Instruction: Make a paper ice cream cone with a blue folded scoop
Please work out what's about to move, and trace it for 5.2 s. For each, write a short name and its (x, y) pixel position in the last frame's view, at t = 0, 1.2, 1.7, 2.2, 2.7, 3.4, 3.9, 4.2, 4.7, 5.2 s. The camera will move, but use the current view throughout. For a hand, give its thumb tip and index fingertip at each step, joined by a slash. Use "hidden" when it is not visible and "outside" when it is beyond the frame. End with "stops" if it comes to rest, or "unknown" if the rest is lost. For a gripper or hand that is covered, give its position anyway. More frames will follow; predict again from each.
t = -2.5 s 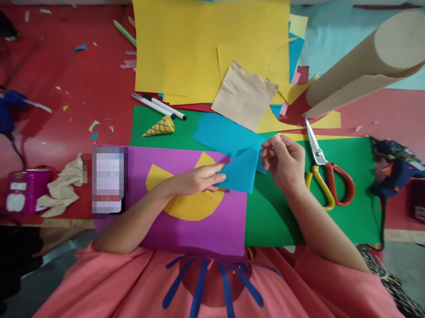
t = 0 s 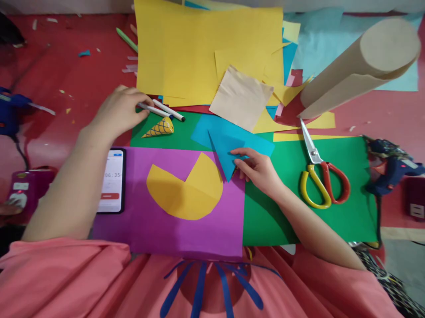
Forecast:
small folded blue paper triangle: (226, 152) (225, 152) (224, 155) (225, 155) (227, 152) (229, 157) (231, 157) (230, 159) (230, 160) (229, 157)
white marker with blue end: (155, 110) (236, 176) (231, 179) (230, 176) (231, 177) (233, 175) (234, 173) hidden hidden hidden
left hand: (156, 110)/(153, 105) (222, 180)/(231, 178) (224, 181)/(227, 180) (226, 179)/(226, 179) (229, 179)/(225, 178) (234, 178)/(230, 176) (234, 175)/(230, 176) (230, 179)/(233, 177) (228, 179)/(232, 176) (229, 176)/(230, 173)
right hand: (234, 159)/(229, 154) (235, 160)/(234, 155) (234, 160)/(230, 156) (236, 185)/(231, 177) (234, 181)/(232, 180) (237, 180)/(233, 176) (238, 175)/(237, 180) (239, 174)/(238, 180) (241, 175)/(237, 175) (240, 174)/(233, 170)

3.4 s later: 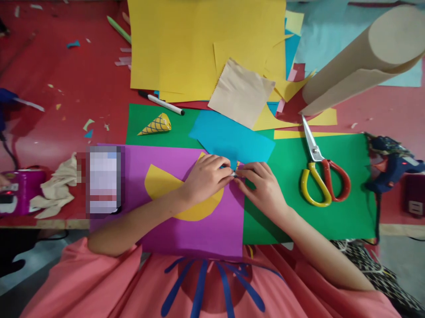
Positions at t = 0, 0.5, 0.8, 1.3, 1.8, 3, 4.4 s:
small folded blue paper triangle: (229, 155) (230, 155) (230, 157) (230, 158) (228, 155) (233, 164) (230, 162)
white marker with blue end: (233, 174) (234, 172) hidden hidden hidden hidden (221, 164)
yellow paper circle with wedge cut out: (190, 208) (190, 208) (190, 208) (190, 208) (190, 208) (190, 208) (188, 180)
left hand: (234, 177)/(230, 175) (234, 173)/(229, 175) (230, 178)/(233, 176) (228, 177)/(232, 175) (229, 174)/(230, 171) (229, 166)/(230, 168) (195, 181)/(195, 157)
right hand: (237, 178)/(233, 174) (239, 173)/(237, 179) (239, 172)/(238, 178) (242, 173)/(237, 174) (240, 173)/(233, 169) (236, 171)/(233, 168) (234, 170)/(231, 165)

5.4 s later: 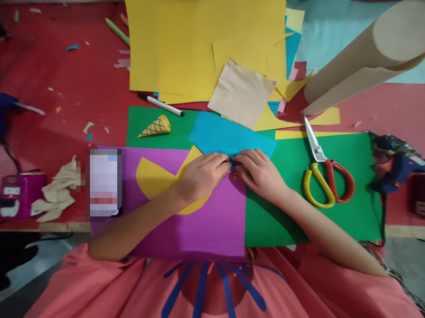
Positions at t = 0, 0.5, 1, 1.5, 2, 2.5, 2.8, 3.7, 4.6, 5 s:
small folded blue paper triangle: (231, 162) (232, 160) (230, 158) (229, 158) (229, 159) (230, 158) (230, 158) (232, 158) (230, 155) (228, 153)
yellow crosshatched paper cone: (157, 127) (157, 127) (157, 127) (164, 135) (159, 136) (152, 129) stops
yellow paper circle with wedge cut out: (171, 182) (171, 182) (171, 182) (171, 182) (171, 182) (171, 182) (171, 182) (171, 182) (171, 182) (183, 190)
left hand: (228, 172)/(229, 168) (226, 167)/(229, 163) (228, 166)/(229, 162) (163, 136)/(163, 125) (160, 128)/(178, 119) (222, 168)/(225, 163) (224, 165)/(225, 163) (223, 160)/(226, 157) (225, 157)/(226, 155) (216, 155)/(216, 155)
right hand: (235, 169)/(230, 162) (237, 168)/(232, 165) (237, 166)/(234, 167) (236, 166)/(234, 165) (236, 166)/(234, 166) (236, 165)/(233, 164) (236, 163)/(234, 163) (238, 162)/(235, 161) (236, 160)/(233, 156) (235, 158)/(232, 154)

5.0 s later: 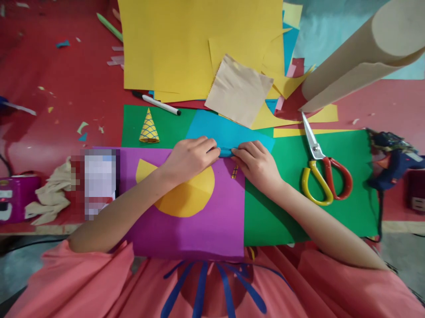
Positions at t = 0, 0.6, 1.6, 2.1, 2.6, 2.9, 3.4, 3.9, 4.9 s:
small folded blue paper triangle: (226, 152) (226, 149) (226, 144) (227, 156) (225, 159) (224, 160) (238, 160) (238, 157) (213, 169)
white marker with blue end: hidden hidden hidden hidden (209, 155) (207, 159) (203, 156) (164, 140) (162, 140)
yellow paper circle with wedge cut out: (181, 190) (190, 187) stops
wrinkled beige paper square: (238, 90) (238, 90) (238, 90) (238, 90) (238, 90) (238, 90) (238, 90) (238, 90) (244, 65)
left hand: (215, 155)/(215, 154) (218, 150)/(216, 149) (218, 148)/(216, 142) (220, 162)/(215, 158) (211, 157)/(215, 149) (211, 150)/(213, 155) (177, 151)/(179, 149) (147, 157)/(144, 141) (200, 103)/(202, 79)
right hand: (234, 157)/(230, 153) (233, 154)/(230, 150) (235, 143)/(232, 147) (224, 162)/(233, 161) (232, 167)/(231, 161) (235, 168)/(233, 159) (249, 167)/(247, 158) (251, 167)/(249, 163) (237, 112)/(235, 92)

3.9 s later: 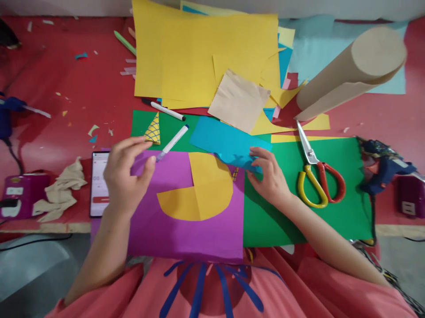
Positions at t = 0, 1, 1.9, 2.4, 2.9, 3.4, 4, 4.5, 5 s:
small folded blue paper triangle: (238, 160) (215, 171) (215, 171) (215, 171) (215, 171) (150, 165) (148, 169) stops
large blue paper sheet: (284, 60) (284, 60) (219, 103) (226, 101) (234, 130) (237, 166) (228, 173) (225, 170) (227, 168)
wrinkled beige paper square: (238, 101) (244, 80) (264, 70) stops
stack of yellow paper sheets: (204, 57) (202, 55) (198, 47) (199, 42) (201, 51) stops
left hand: (155, 158)/(153, 144) (203, 111)/(206, 90) (205, 95)/(199, 87) (206, 91)/(201, 83) (235, 203)/(234, 197) (162, 186)/(166, 179) (205, 209)/(215, 192) (188, 215)/(194, 193) (213, 209)/(222, 205)
right hand: (250, 169)/(248, 166) (238, 119)/(236, 102) (235, 111)/(234, 110) (247, 109)/(246, 115) (260, 162)/(255, 166) (255, 212)/(251, 209) (255, 163)/(259, 137) (251, 224)/(244, 215) (272, 208)/(260, 202)

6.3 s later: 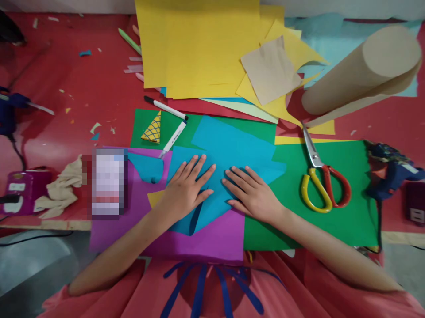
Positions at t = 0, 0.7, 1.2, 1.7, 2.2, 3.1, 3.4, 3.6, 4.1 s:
right hand: (227, 202)/(221, 182) (232, 198)/(227, 182) (246, 201)/(240, 179) (246, 201)/(241, 179) (252, 201)/(247, 179) (256, 199)/(253, 176) (258, 196)/(255, 175) (263, 191)/(265, 169) (266, 190)/(264, 170)

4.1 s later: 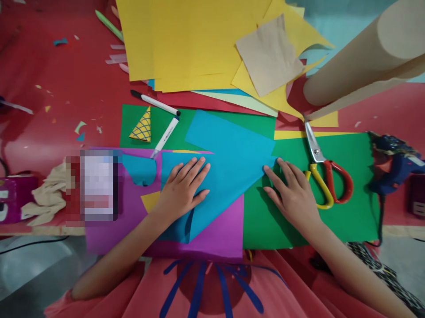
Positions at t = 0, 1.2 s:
right hand: (265, 188)/(263, 166) (220, 237)/(214, 218)

